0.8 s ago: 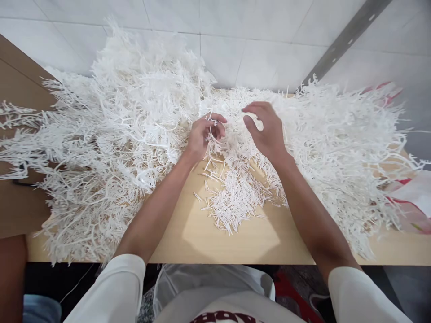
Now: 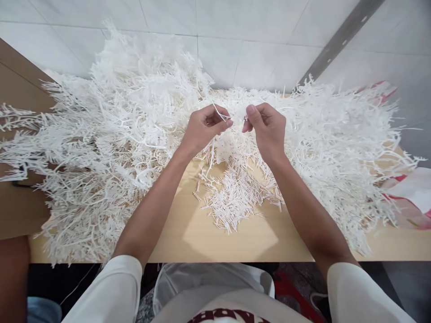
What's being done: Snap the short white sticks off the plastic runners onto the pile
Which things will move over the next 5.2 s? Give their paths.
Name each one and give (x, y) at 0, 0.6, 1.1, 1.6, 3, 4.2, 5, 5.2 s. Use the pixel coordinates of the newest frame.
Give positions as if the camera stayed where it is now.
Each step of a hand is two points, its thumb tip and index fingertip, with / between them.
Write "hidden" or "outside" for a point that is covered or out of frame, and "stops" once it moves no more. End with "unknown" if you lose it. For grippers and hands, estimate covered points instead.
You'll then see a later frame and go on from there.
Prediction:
thin white plastic runner: (220, 118) (220, 127) (222, 125) (215, 117) (192, 108) (213, 122) (205, 123) (214, 125)
left hand: (235, 123)/(229, 118) (228, 124)/(231, 128) (231, 120)/(232, 124) (227, 111)/(224, 116) (209, 110)/(208, 111) (223, 113)/(219, 114) (212, 108)/(207, 113) (225, 117)/(219, 118)
right hand: (251, 105)/(245, 120) (229, 149)/(252, 157) (239, 144)/(254, 152) (233, 134)/(243, 143) (220, 178)/(234, 183) (224, 131)/(225, 125) (219, 139)/(228, 148) (223, 128)/(228, 137)

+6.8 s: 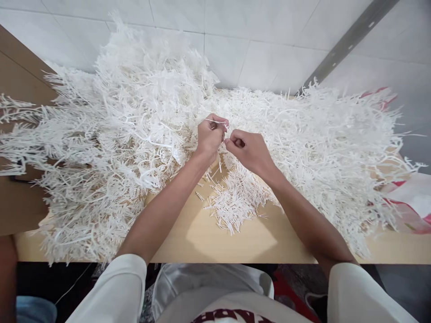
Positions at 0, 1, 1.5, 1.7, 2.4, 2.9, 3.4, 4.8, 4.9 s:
thin white plastic runner: (220, 128) (210, 121) (216, 116) (218, 121) (182, 102) hidden hidden hidden hidden
branched white plastic runner: hidden hidden hidden hidden hidden (294, 128) (285, 117) (284, 162) (291, 163)
left hand: (224, 123)/(223, 122) (223, 102)/(223, 113) (208, 89)/(225, 94) (207, 84)/(225, 95) (156, 28)/(200, 67) (227, 137)/(223, 117) (217, 101)/(214, 105) (195, 95)/(199, 105) (193, 93)/(196, 103)
right hand: (227, 144)/(236, 151) (208, 191)/(222, 196) (252, 134)/(252, 126) (234, 150)/(231, 139) (235, 138)/(240, 113) (309, 88)/(289, 86) (273, 121)/(273, 99) (274, 119)/(263, 110) (270, 129)/(265, 116)

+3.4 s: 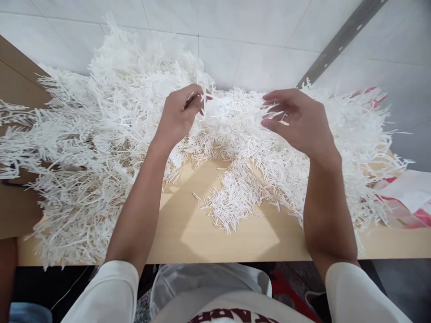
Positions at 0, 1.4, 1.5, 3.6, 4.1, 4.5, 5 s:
bushy white plastic runner with sticks: (213, 108) (205, 109) (205, 109) hidden (241, 111) (244, 114) (231, 112)
branched white plastic runner: (276, 117) (277, 160) (284, 162) hidden hidden hidden hidden
left hand: (211, 102)/(207, 106) (190, 97)/(193, 107) (187, 95)/(190, 105) (233, 131)/(236, 124) (243, 109)/(242, 88) (248, 111)/(239, 120) (233, 107)/(231, 108)
right hand: (265, 121)/(265, 100) (266, 119)/(256, 110) (263, 129)/(258, 116) unknown

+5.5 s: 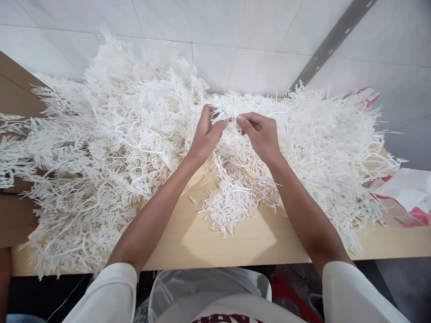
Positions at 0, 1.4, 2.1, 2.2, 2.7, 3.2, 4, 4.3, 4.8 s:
bushy white plastic runner with sticks: (228, 111) (226, 131) (218, 125) (220, 128) (212, 121) (220, 129) (225, 134) (229, 138) (219, 126)
left hand: (229, 116)/(223, 116) (237, 134)/(225, 140) (232, 134)/(216, 138) (234, 138)/(215, 139) (221, 131)/(210, 138) (232, 137)/(220, 141) (228, 141)/(220, 144) (231, 146)/(227, 149) (227, 130)/(219, 138)
right hand: (239, 117)/(236, 124) (237, 132)/(244, 141) (242, 121)/(240, 124) (234, 131)/(234, 133) (233, 155)/(243, 156) (232, 134)/(230, 135) (238, 144)/(236, 144) (240, 148)/(244, 152) (235, 137)/(229, 136)

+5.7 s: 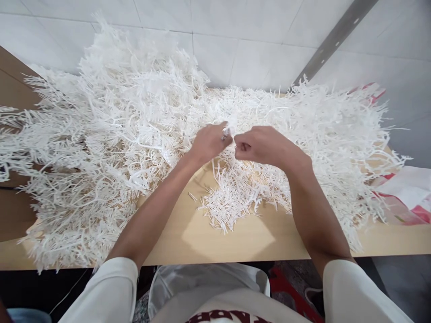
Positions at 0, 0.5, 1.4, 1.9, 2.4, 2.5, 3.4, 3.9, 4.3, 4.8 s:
bushy white plastic runner with sticks: (228, 129) (220, 123) (220, 122) (219, 119) (205, 110) (209, 113) (216, 115) (201, 102) (213, 109) (208, 111)
left hand: (223, 134)/(217, 137) (233, 127)/(225, 135) (234, 125)/(223, 139) (223, 117)/(219, 119) (222, 111)/(217, 122) (224, 112)/(219, 124) (234, 114)/(227, 128) (212, 100)/(209, 116) (230, 109)/(221, 123) (220, 109)/(215, 125)
right hand: (238, 152)/(244, 158) (229, 136)/(231, 140) (235, 136)/(239, 144) (232, 147)/(240, 155) (243, 116)/(240, 120) (235, 120)/(234, 128) (237, 138)/(246, 144) (241, 125)/(233, 128) (225, 131)/(228, 128) (226, 157)/(233, 162)

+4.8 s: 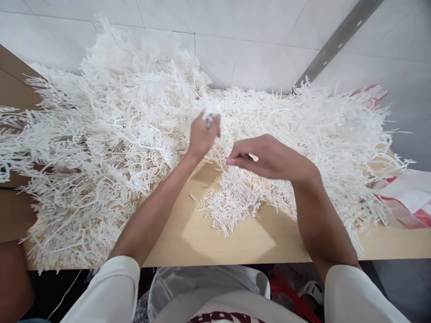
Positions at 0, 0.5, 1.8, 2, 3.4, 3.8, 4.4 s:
bushy white plastic runner with sticks: (209, 113) (214, 108) (223, 115) (218, 112) (221, 117) (220, 117) (221, 122)
left hand: (222, 111)/(217, 127) (222, 104)/(229, 112) (241, 120)/(237, 137) (235, 118)/(231, 129) (236, 117)/(230, 134) (235, 116)/(228, 134) (240, 123)/(232, 136)
right hand: (228, 160)/(234, 165) (249, 119)/(244, 115) (292, 85)/(288, 87) (254, 109)/(256, 98) (235, 129)/(237, 128) (232, 131)/(228, 121) (238, 134)/(250, 145)

